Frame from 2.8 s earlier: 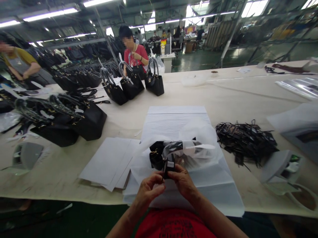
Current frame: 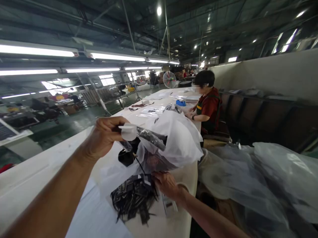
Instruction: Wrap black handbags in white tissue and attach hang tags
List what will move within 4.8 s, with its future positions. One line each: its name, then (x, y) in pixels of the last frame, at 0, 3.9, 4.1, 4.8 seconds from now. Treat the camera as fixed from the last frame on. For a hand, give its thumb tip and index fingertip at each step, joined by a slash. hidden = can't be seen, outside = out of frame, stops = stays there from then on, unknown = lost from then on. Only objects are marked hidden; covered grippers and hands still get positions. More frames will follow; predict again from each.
black handbag wrapped in white tissue: (152, 149) (140, 161) stops
black hang tag: (148, 181) hidden hidden (148, 165)
right hand: (157, 176)/(154, 175) outside outside outside

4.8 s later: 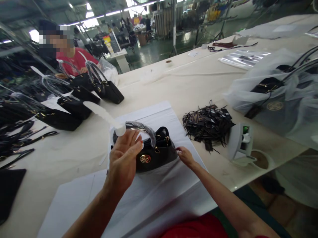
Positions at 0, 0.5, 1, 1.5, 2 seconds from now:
black handbag with gold emblem: (152, 153) (142, 155) (142, 155) (142, 155) (127, 164)
white tissue sheet: (157, 182) (154, 180) (157, 192) (150, 191) (140, 193)
left hand: (139, 144)/(134, 133) (155, 196)/(152, 186) (156, 203)/(158, 206) (141, 158)/(140, 163) (142, 174)/(145, 172)
right hand: (178, 152)/(174, 150) (180, 169)/(178, 169) (172, 191)/(173, 193) (155, 157)/(156, 158) (123, 151)/(125, 149)

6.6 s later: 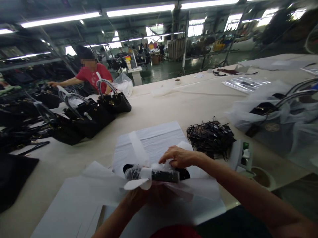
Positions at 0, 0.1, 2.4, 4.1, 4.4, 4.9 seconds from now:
black handbag with gold emblem: (157, 177) (157, 175) (142, 153) (141, 157) (144, 156) (148, 156)
white tissue sheet: (157, 185) (158, 183) (159, 151) (147, 158) (155, 159) (155, 159)
left hand: (152, 183)/(156, 180) (151, 181)/(156, 179) (152, 171)/(152, 162) (142, 179)/(146, 174) unknown
right hand: (173, 163)/(160, 164) (170, 159)/(162, 160) (253, 178)/(248, 179) (157, 174)/(160, 178) (197, 166)/(195, 167) (220, 165)/(218, 165)

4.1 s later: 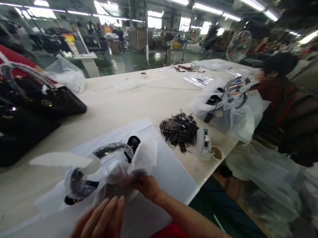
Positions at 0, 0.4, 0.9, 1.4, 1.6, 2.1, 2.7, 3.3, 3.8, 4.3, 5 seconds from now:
black handbag with gold emblem: (104, 177) (109, 176) (115, 174) (122, 173) stops
white tissue sheet: (114, 175) (127, 173) stops
black hang tag: hidden hidden hidden (191, 149) (193, 149) (190, 188) (183, 179) (165, 180) (136, 179) (109, 198) (107, 200)
right hand: (132, 185)/(137, 188) (173, 160)/(171, 161) (190, 152)/(188, 153) (195, 151)/(195, 155) (201, 153)/(199, 155) (199, 173)/(198, 176) (194, 176)/(191, 177) (166, 188)/(161, 183) (139, 183)/(138, 186) (112, 185)/(111, 190) (122, 184)/(124, 184)

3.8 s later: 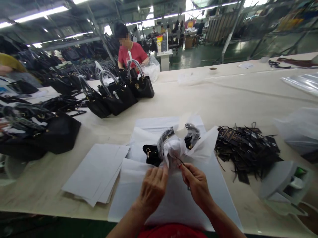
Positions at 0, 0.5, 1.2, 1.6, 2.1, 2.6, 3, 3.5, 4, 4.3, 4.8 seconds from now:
black hang tag: (179, 162) (157, 161) (155, 161) (180, 181) (175, 178) (170, 159) (168, 160) (167, 160) (167, 160) (164, 163) (153, 203)
left hand: (163, 171)/(167, 163) (154, 155)/(160, 151) (152, 156)/(152, 159) (157, 163)/(155, 166) (164, 183)/(161, 183) (167, 197)/(167, 180) (163, 183)/(165, 176) (161, 173)/(164, 172) (160, 169)/(164, 168) (155, 173)/(161, 171) (145, 221)/(147, 215)
right hand: (181, 166)/(178, 168) (162, 154)/(159, 157) (167, 158)/(168, 159) (168, 168)/(169, 160) (176, 184)/(170, 175) (164, 169)/(167, 164) (165, 171)/(160, 163) (161, 175)/(166, 167) (161, 176)/(171, 173) (168, 172)/(175, 169) (166, 168)/(168, 164)

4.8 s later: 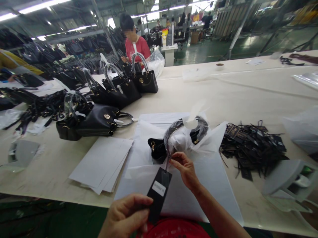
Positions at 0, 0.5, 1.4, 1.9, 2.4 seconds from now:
black handbag with gold emblem: (174, 145) (174, 145) (173, 139) (203, 128) outside
white tissue sheet: (178, 147) (178, 147) (186, 143) (215, 140) outside
black hang tag: (159, 192) (186, 185) (175, 168) (222, 173) (300, 181)
left hand: (151, 207)/(153, 202) (178, 207)/(185, 201) (202, 120)/(181, 121) unknown
right hand: (171, 160)/(173, 157) (177, 165)/(178, 169) (177, 183)/(175, 177) (236, 185)/(229, 181) outside

